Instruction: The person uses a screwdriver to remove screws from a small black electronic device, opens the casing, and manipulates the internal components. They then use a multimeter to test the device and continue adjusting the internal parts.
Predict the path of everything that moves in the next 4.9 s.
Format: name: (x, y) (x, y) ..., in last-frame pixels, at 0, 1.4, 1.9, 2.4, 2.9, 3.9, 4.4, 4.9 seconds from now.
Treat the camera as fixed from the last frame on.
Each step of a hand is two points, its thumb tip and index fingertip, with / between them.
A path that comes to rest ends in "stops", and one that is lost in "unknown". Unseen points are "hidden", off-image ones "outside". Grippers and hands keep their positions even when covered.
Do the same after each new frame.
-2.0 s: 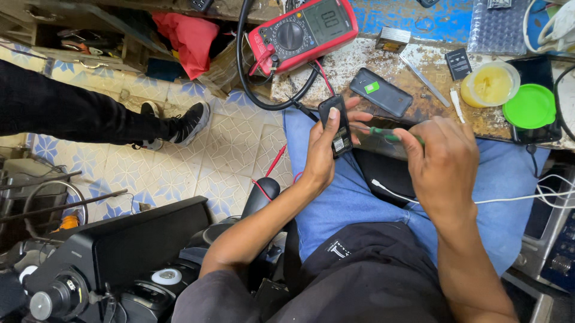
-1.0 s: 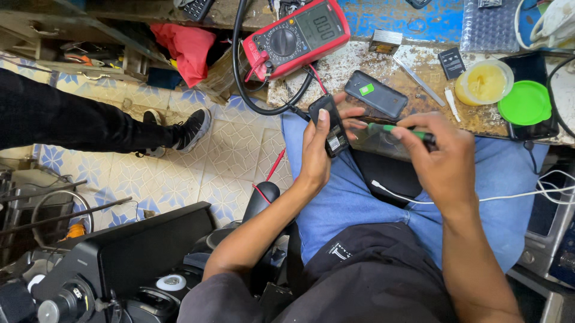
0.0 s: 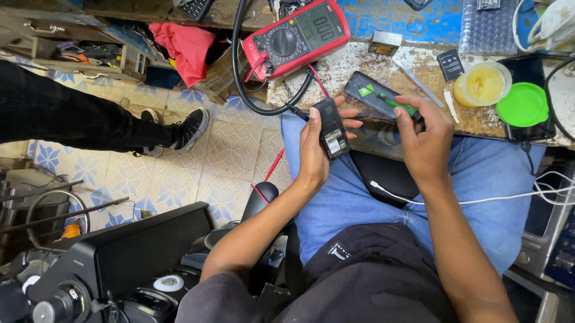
green-handled screwdriver: (392, 102) (396, 100) (399, 100) (393, 117) (390, 117) (397, 117) (390, 118) (390, 118)
left hand: (314, 115)/(343, 103) (323, 114)/(348, 104) (325, 114)/(349, 105) stops
right hand: (401, 111)/(398, 106) (411, 109)/(408, 104) (414, 108)/(411, 104) (408, 123)/(403, 117) (409, 124)/(401, 120) (413, 123)/(407, 119) (396, 129)/(388, 125) (400, 127)/(387, 124)

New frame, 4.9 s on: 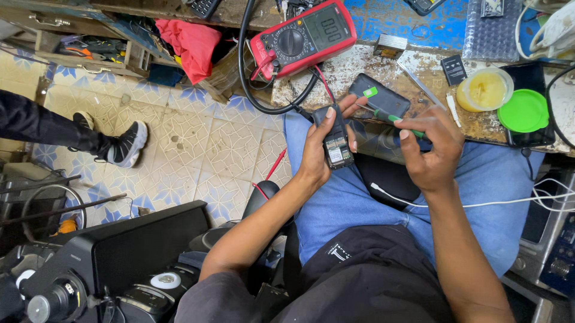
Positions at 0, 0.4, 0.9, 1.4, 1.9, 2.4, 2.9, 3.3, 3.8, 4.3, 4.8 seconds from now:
small black mobile phone: (334, 136) (336, 137) (342, 140) (343, 136) (346, 140) (345, 139) (352, 144) (348, 144) (340, 142) stops
green-handled screwdriver: (395, 119) (397, 120) (394, 131) (394, 128) (395, 128) (394, 129) (401, 130) (408, 119) (397, 102) (401, 102) (386, 121)
left hand: (333, 115)/(354, 101) (332, 115)/(351, 96) (335, 120)/(360, 101) (338, 123)/(355, 98) (344, 126)/(360, 105) (341, 123)/(358, 105) (350, 128)/(366, 112) (340, 123)/(364, 109) (324, 115)/(359, 110) (320, 114)/(359, 110) (316, 113)/(362, 106)
right hand: (406, 128)/(393, 125) (408, 129)/(400, 124) (412, 142)/(406, 137) (404, 143)/(409, 130) (422, 128)/(427, 148) (408, 140)/(415, 131) (413, 132)/(425, 139) (412, 127)/(420, 121) (405, 108)/(407, 106) (409, 108)/(411, 106) (402, 120)/(401, 118)

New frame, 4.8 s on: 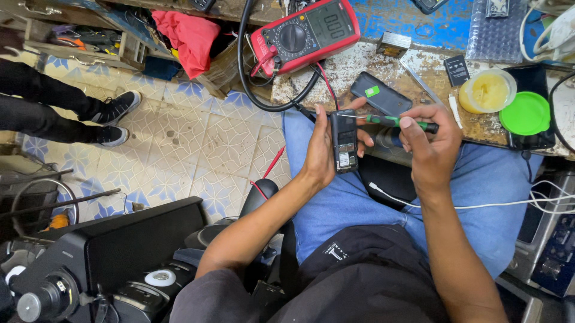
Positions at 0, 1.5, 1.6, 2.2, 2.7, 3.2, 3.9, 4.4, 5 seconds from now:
green-handled screwdriver: (390, 121) (392, 125) (395, 125) (398, 130) (400, 135) (396, 134) (396, 133) (393, 134) (408, 123)
left hand: (318, 111)/(365, 105) (330, 115)/(360, 98) (340, 120)/(360, 95) (357, 147)/(365, 105) (358, 151)/(370, 109) (355, 151)/(368, 109) (356, 152)/(368, 111) (353, 150)/(366, 111) (363, 138)/(366, 107)
right hand: (407, 120)/(406, 118) (411, 119)/(409, 124) (413, 119)/(413, 128) (400, 140)/(409, 133) (413, 136)/(430, 154) (403, 148)/(416, 135) (403, 145)/(415, 142) (396, 151)/(407, 136) (416, 129)/(414, 121)

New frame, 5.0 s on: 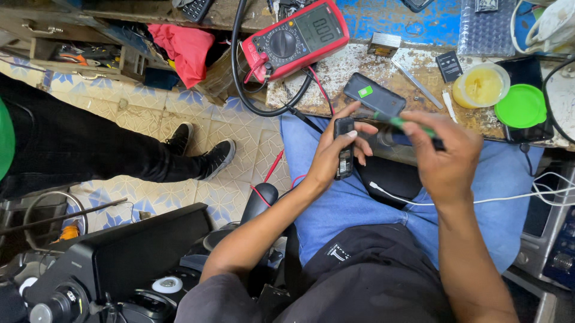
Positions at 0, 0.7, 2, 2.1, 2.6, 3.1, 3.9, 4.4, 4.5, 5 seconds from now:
small black mobile phone: (344, 148) (336, 141) (337, 141) (338, 142) (343, 147) (343, 148) (340, 146) (339, 146) (337, 145) (332, 143)
green-handled screwdriver: (398, 123) (421, 58) stops
green SIM card: (366, 92) (366, 92) (377, 103) (365, 116) (340, 140) (338, 147) (335, 143) (334, 144) (332, 144) (328, 143)
left hand: (357, 139)/(359, 108) (321, 116)/(349, 122) (323, 115)/(356, 122) (326, 116)/(358, 123) (335, 123)/(361, 140) (331, 120)/(357, 140) (329, 118)/(354, 129) (324, 116)/(351, 129) (324, 117)/(349, 129) (319, 107)/(347, 121)
right hand: (407, 128)/(405, 120) (378, 94)/(379, 88) (383, 108)/(388, 106) (371, 125)/(375, 118) (346, 152)/(343, 148) (341, 148)/(334, 145) (337, 146)/(333, 141) (336, 145)/(332, 141) (333, 148)/(331, 143) (334, 147)/(325, 142)

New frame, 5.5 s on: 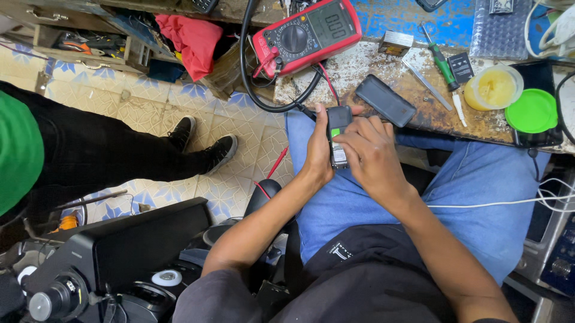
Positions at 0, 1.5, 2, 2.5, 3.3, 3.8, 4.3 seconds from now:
small black mobile phone: (339, 137) (341, 137) (344, 139) (347, 140) stops
green SIM card: (336, 133) (338, 141) (338, 144) (341, 146) stops
black phone battery: (460, 68) (460, 68) (460, 68) (463, 66) (454, 58) (380, 136) (353, 130)
left hand: (319, 108)/(359, 112) (322, 112)/(358, 112) (326, 113)/(367, 118) (330, 114)/(368, 120) (331, 114)/(369, 120) (333, 117)/(371, 124) (351, 120)/(370, 122)
right hand: (342, 147)/(335, 145) (336, 151)/(339, 144) (425, 103)/(429, 93) (460, 67)/(468, 57) (467, 59)/(467, 31) (388, 144)/(383, 120) (365, 150)/(360, 141)

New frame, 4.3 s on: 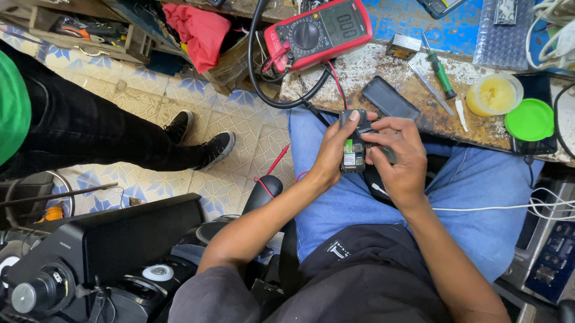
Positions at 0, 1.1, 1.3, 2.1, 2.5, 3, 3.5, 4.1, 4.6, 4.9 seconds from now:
small black mobile phone: (353, 142) (358, 146) (357, 145) (354, 144) (356, 136) (369, 133) (368, 135) (369, 138) (367, 135) (374, 139)
black phone battery: (362, 126) (358, 159) (356, 158) (352, 157) (356, 148) (367, 146) (365, 149) (366, 152) (366, 150) (370, 152)
left hand: (357, 117)/(375, 121) (354, 117)/(381, 128) (354, 119)/(381, 127) (346, 115)/(374, 124) (346, 111)/(380, 114) (371, 123)/(391, 124) (366, 125)/(383, 135) (377, 130)/(389, 139) (372, 130)/(386, 132) (369, 131)/(391, 142)
right hand: (371, 147)/(366, 137) (367, 158)/(366, 148) (365, 153)/(362, 145) (359, 160)/(351, 149) (351, 172)/(357, 146) (358, 166)/(385, 135) (353, 170)/(375, 132) (355, 171)/(375, 138) (357, 169)/(376, 134) (357, 169)/(381, 140)

